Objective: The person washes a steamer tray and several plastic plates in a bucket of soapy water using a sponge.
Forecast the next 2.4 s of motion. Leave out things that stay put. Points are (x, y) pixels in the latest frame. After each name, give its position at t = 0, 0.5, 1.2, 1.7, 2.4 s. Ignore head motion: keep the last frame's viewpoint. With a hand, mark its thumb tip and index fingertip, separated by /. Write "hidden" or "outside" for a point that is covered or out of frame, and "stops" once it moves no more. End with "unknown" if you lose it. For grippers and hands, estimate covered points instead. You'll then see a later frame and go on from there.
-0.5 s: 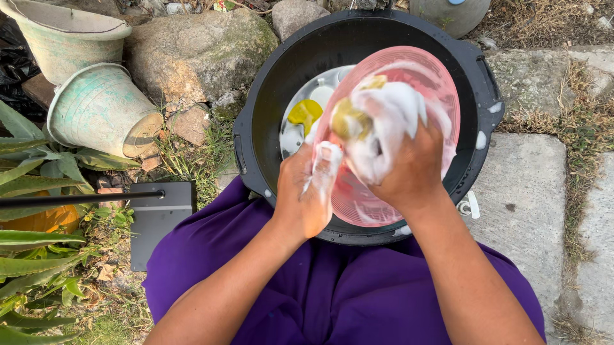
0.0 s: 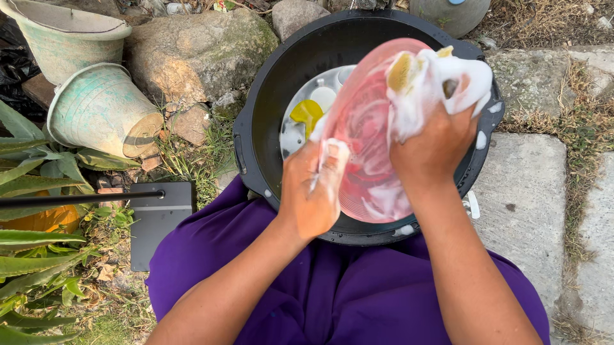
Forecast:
pink plastic plate: (391, 130) (395, 126) (319, 68) (297, 71) (385, 118)
soapy yellow sponge: (420, 80) (359, 107) (326, 177) (381, 149) (364, 97)
left hand: (329, 146)/(340, 138) (320, 130)/(332, 135) (257, 75)/(257, 53) (251, 75)/(248, 54) (323, 108)/(336, 106)
right hand: (383, 101)/(403, 74) (347, 139)/(364, 100) (331, 186)/(333, 180) (378, 144)/(382, 141) (357, 117)/(366, 89)

